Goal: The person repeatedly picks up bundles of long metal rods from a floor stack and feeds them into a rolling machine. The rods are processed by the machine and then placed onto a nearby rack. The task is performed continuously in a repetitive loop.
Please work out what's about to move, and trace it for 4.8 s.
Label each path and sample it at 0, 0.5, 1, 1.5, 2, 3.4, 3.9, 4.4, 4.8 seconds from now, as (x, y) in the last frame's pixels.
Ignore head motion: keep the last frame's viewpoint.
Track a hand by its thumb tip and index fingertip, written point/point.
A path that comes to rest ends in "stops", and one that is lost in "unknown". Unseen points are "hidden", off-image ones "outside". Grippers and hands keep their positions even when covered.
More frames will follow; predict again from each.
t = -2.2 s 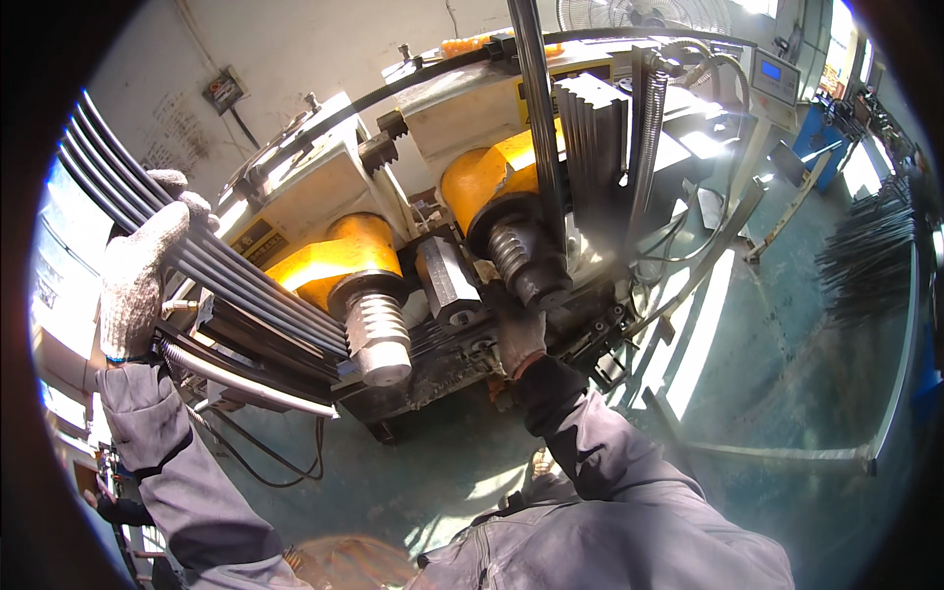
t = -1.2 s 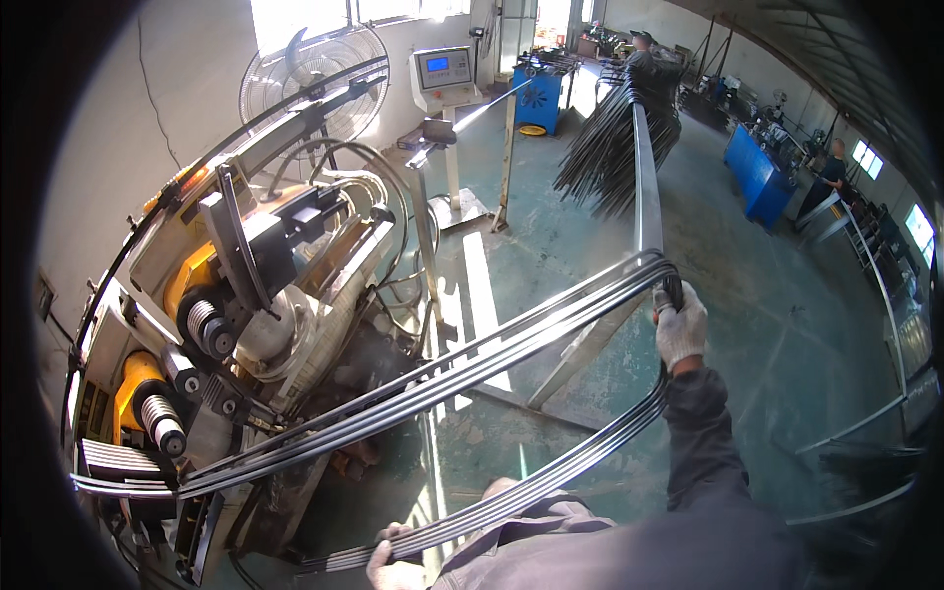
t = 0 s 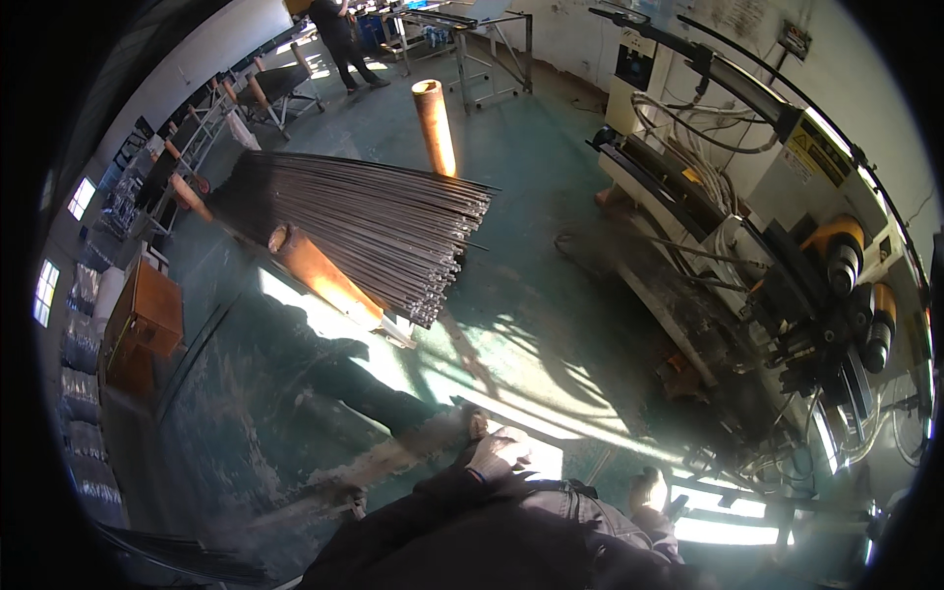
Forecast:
bundle of long metal rods: hidden hidden hidden hidden (337, 221) (562, 297) (756, 291) (817, 305) (817, 330)
left hand: (522, 455)/(527, 454) (355, 385)/(355, 380) (379, 372)/(379, 378) (373, 291)/(372, 295) (384, 312)/(382, 318) (441, 164)/(446, 165) (672, 126)/(677, 129) (676, 142)/(681, 150) (723, 169)/(729, 183)
right hand: (637, 475)/(643, 468) (466, 294)/(475, 278) (429, 277)/(432, 264) (429, 277)/(433, 270) (430, 276)/(434, 274) (724, 453)/(730, 449) (788, 403)/(792, 395) (831, 353)/(842, 350) (825, 353)/(818, 355)

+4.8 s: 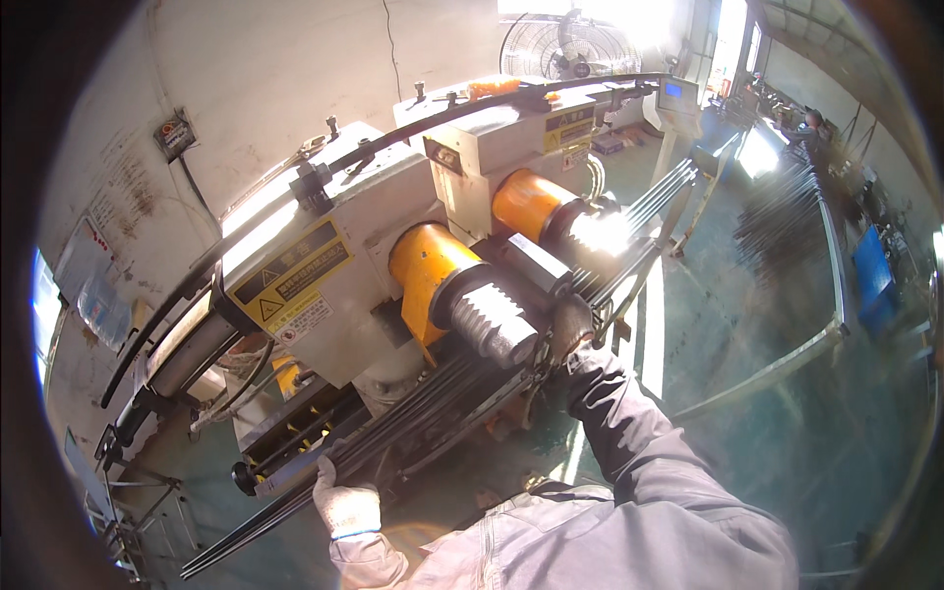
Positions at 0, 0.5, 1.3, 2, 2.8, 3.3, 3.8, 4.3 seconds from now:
bundle of long metal rods: (531, 332) (535, 320) (500, 345) (442, 389) (528, 324) (528, 324) (528, 324) (536, 307)
left hand: (313, 460)/(329, 447) (288, 475)/(298, 463) (345, 459)/(363, 450) (191, 553)/(196, 544) (249, 570)/(251, 550) (378, 496)/(376, 492) (343, 488)/(354, 476) (280, 504)/(283, 488)
right hand: (540, 292)/(540, 301) (563, 285)/(550, 303) (562, 379)/(555, 387) (581, 475)/(585, 483) (554, 436)/(559, 441) (574, 403)/(578, 407) (588, 356)/(585, 351) (566, 289)/(550, 293)

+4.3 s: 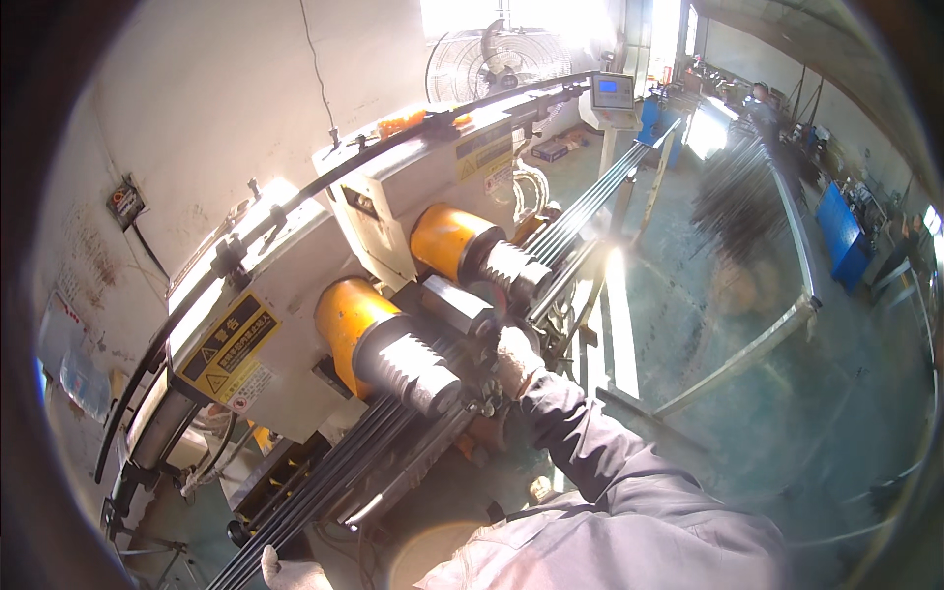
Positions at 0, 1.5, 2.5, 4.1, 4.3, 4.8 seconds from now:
bundle of long metal rods: (465, 347) (481, 346) (478, 358) (488, 341) (492, 340) (614, 322)
left hand: (265, 559)/(266, 544) (238, 194)/(250, 215) (246, 218)/(258, 208) (242, 269)/(224, 235) (245, 271)/(226, 234) (159, 425)/(147, 368)
right hand: (500, 319)/(486, 325) (468, 308)/(463, 300) (474, 321)/(462, 306) (470, 327)/(469, 314) (469, 329)/(465, 317) (550, 347)/(542, 348)

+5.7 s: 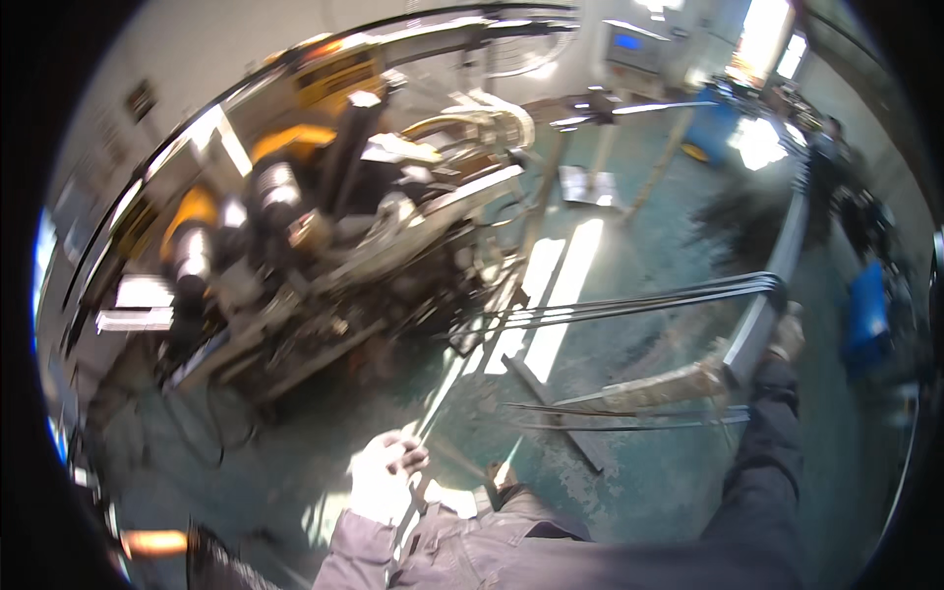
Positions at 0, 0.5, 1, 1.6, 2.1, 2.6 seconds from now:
left hand: (397, 451)/(403, 443) (377, 551)/(374, 546) outside outside outside outside
right hand: (789, 301)/(783, 313) (488, 465)/(487, 452) (293, 528)/(281, 515) outside/(248, 582) outside/(258, 587) outside

